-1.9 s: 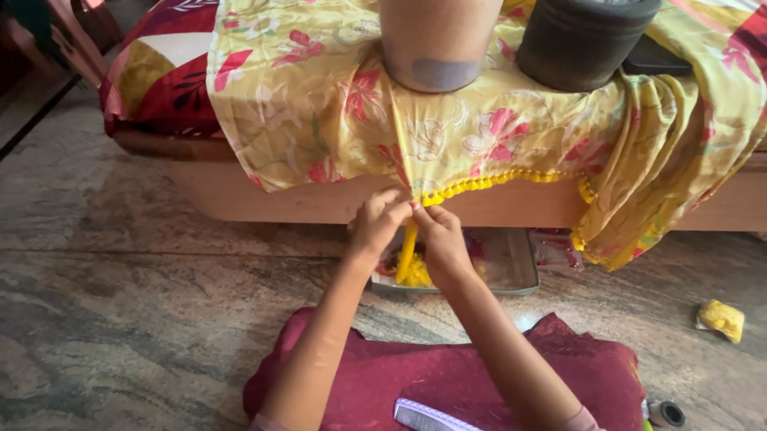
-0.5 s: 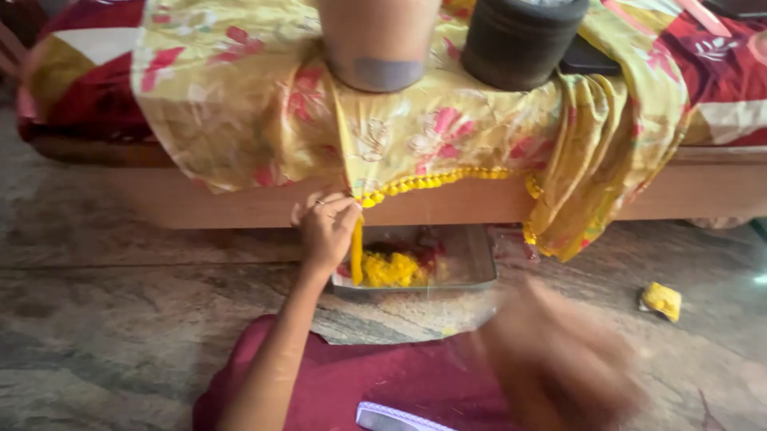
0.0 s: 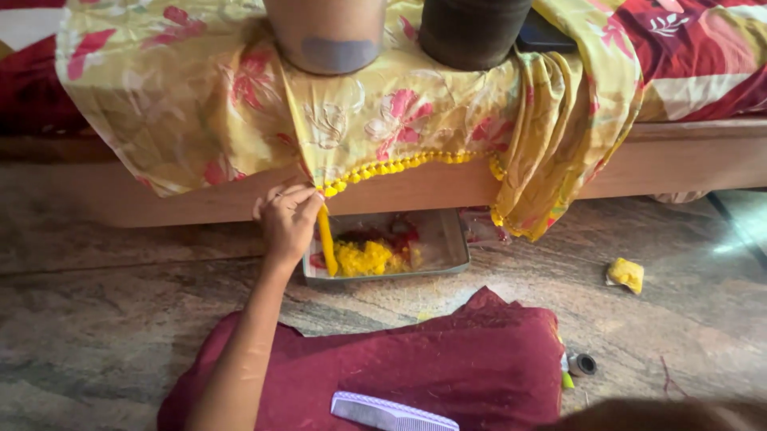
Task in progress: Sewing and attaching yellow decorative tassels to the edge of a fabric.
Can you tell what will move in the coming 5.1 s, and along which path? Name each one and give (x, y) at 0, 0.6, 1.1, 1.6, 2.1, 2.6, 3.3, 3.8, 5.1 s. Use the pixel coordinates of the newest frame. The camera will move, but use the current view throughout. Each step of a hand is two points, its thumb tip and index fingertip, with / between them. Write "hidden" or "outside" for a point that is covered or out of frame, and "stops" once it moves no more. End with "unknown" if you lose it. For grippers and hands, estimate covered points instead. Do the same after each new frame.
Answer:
long bundle of yellow thread: (326, 239) (326, 238) (320, 239) (327, 235) (327, 236) (326, 228) (325, 188) (321, 235) (318, 241)
thin sewing thread: hidden (520, 410) (564, 352) hidden hidden hidden hidden hidden hidden

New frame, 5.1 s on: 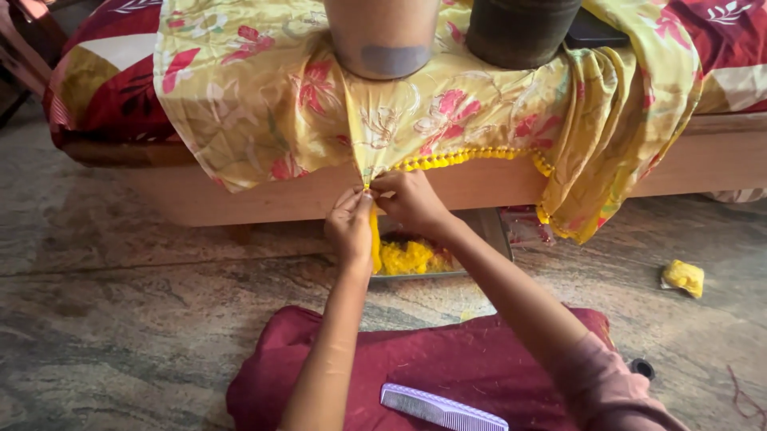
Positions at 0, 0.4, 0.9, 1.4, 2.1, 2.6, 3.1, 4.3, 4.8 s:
right hand: (377, 194)/(371, 186) (390, 183)/(382, 179) (361, 181)/(356, 178) (382, 197)/(379, 188) (382, 196)/(383, 191) (383, 184)/(389, 174) (401, 202)/(404, 202) (381, 188)/(378, 190) (385, 195)/(385, 193)

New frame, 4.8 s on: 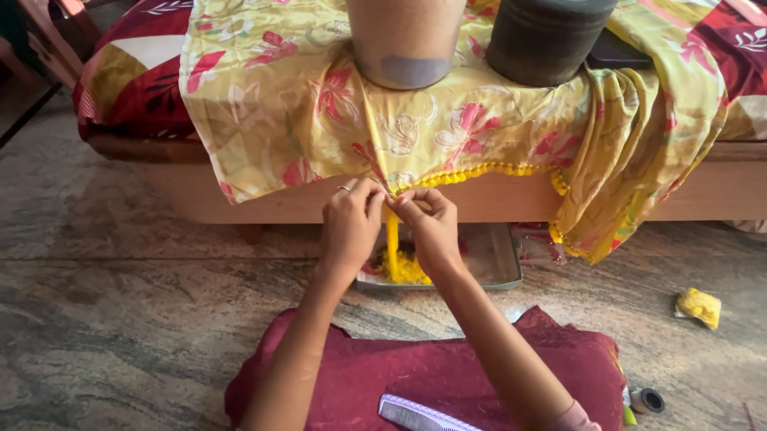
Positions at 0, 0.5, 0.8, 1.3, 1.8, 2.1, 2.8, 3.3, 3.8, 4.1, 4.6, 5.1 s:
long bundle of yellow thread: (392, 242) (392, 242) (399, 244) (398, 261) (397, 264) (395, 264) (393, 247) (389, 250) (396, 243) (389, 246) (389, 246) (405, 235)
thin sewing thread: (388, 196) (392, 195) hidden hidden hidden hidden (385, 203) (388, 198) (391, 193) (394, 190) (399, 184) (404, 179)
left hand: (381, 191)/(379, 190) (388, 194)/(385, 190) (394, 195)/(390, 194) (391, 194)/(384, 195) (387, 199)/(379, 203) (383, 197)/(380, 194) (378, 195)/(379, 196) (391, 193)/(389, 194) (386, 192)/(384, 190) (387, 194)/(382, 190) (386, 194)/(382, 193) (392, 176)/(386, 179)
right hand: (403, 199)/(402, 198) (399, 197)/(401, 192) (401, 199)/(403, 184) (399, 197)/(405, 184) (394, 200)/(393, 185) (394, 204)/(393, 187) (404, 206)/(403, 205) (403, 206)/(403, 207) (398, 195)/(403, 184) (399, 194)/(397, 187) (399, 202)/(396, 201) (419, 185)/(422, 183)

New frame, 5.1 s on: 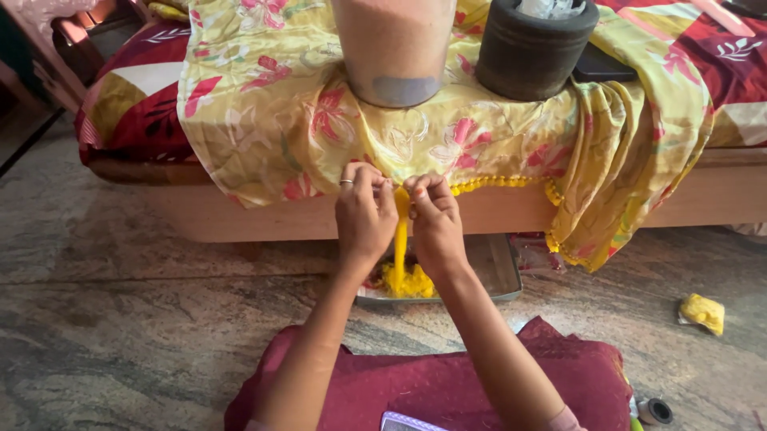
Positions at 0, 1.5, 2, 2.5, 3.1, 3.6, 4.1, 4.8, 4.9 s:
yellow floral fabric with tassel edge: (429, 134) (415, 122) (410, 120) (408, 132) (418, 129) (422, 127) (411, 132) (418, 126) (421, 124)
long bundle of yellow thread: (401, 239) (374, 236) (371, 234) (370, 234) (377, 247) (382, 246) (371, 231) (380, 243) (378, 243)
black-handled scissors: hidden hidden hidden (478, 411) (445, 281) (447, 273) (457, 284) (479, 243) (484, 235)
thin sewing thread: (399, 184) (366, 190) (359, 193) (362, 196) (367, 206) hidden hidden hidden hidden
left hand: (387, 182)/(382, 185) (374, 190)/(361, 191) (364, 193)/(357, 193) (368, 196)/(361, 195) (360, 204)/(365, 205) (366, 205)/(369, 207) (355, 201)/(352, 188) (375, 201)/(384, 206) (377, 204)/(386, 208)

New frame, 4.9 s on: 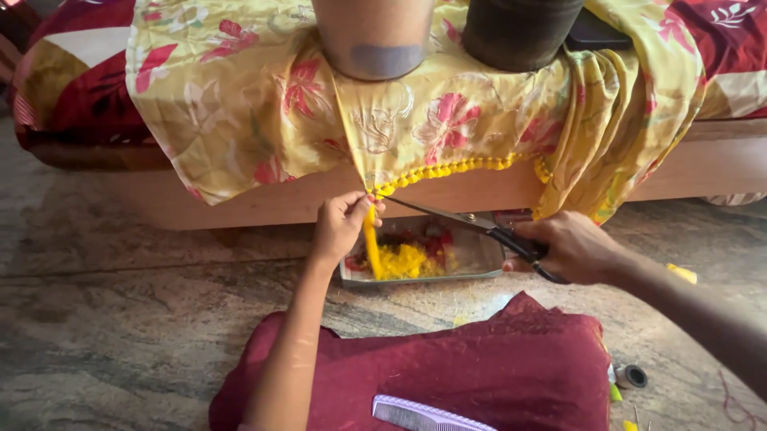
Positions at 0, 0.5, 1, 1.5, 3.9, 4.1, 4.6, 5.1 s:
yellow floral fabric with tassel edge: (412, 111) (411, 110) (415, 110) (415, 108) (386, 117) (386, 117) (394, 117) (398, 114)
long bundle of yellow thread: (372, 239) (364, 242) (365, 242) (365, 247) (484, 360) (462, 343) (458, 366) (458, 366)
black-handled scissors: (484, 229) (472, 212) (463, 212) (465, 214) hidden hidden hidden hidden
left hand: (370, 198)/(379, 202) (367, 203)/(381, 207) (366, 209)/(377, 211) (367, 206)/(378, 209) (323, 247)/(324, 249) (334, 234)/(326, 229) (355, 189)/(350, 187) (354, 184)/(350, 185)
right hand: (506, 267)/(523, 253) (496, 252)/(519, 233) (483, 249)/(514, 228) (487, 254)/(518, 236) (520, 410)/(512, 384) (483, 380)/(469, 353) (377, 264)/(375, 257) (370, 239)/(366, 237)

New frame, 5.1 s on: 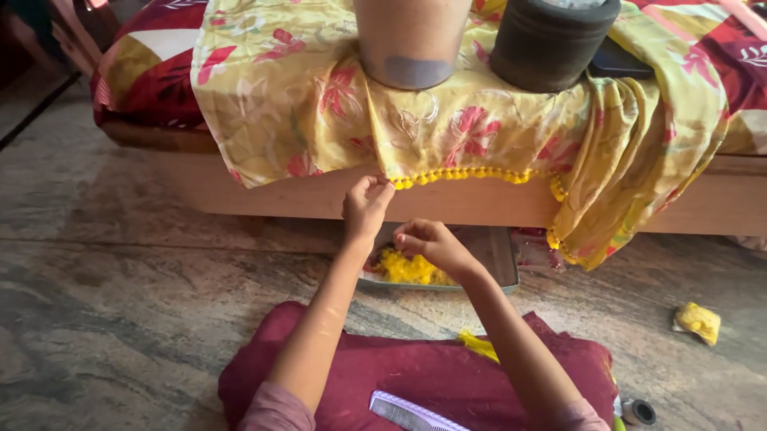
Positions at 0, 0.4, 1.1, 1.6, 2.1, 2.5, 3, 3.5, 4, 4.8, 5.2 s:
yellow floral fabric with tassel edge: (440, 120) (444, 124) (441, 119) (439, 123) (435, 126) (434, 124) (428, 124) (416, 125) (406, 128) (443, 153) (436, 145)
left hand: (391, 183)/(387, 185) (388, 185)/(391, 186) (402, 184)/(406, 183) (397, 185)/(404, 175) (409, 185)/(413, 185) (398, 181)/(408, 176) (416, 183)/(419, 184) (391, 184)/(397, 183) (410, 212)/(425, 201) (484, 71)/(472, 9) (486, 83)/(459, 27)
right hand: (401, 239)/(396, 237) (408, 191)/(407, 182) (441, 205)/(443, 195) (543, 173)/(516, 172) (539, 175)/(526, 170) (540, 175)/(529, 171) (530, 175)/(521, 172) (506, 189)/(499, 185) (515, 196)/(522, 186) (607, 106)/(629, 81) (635, 95)/(647, 81)

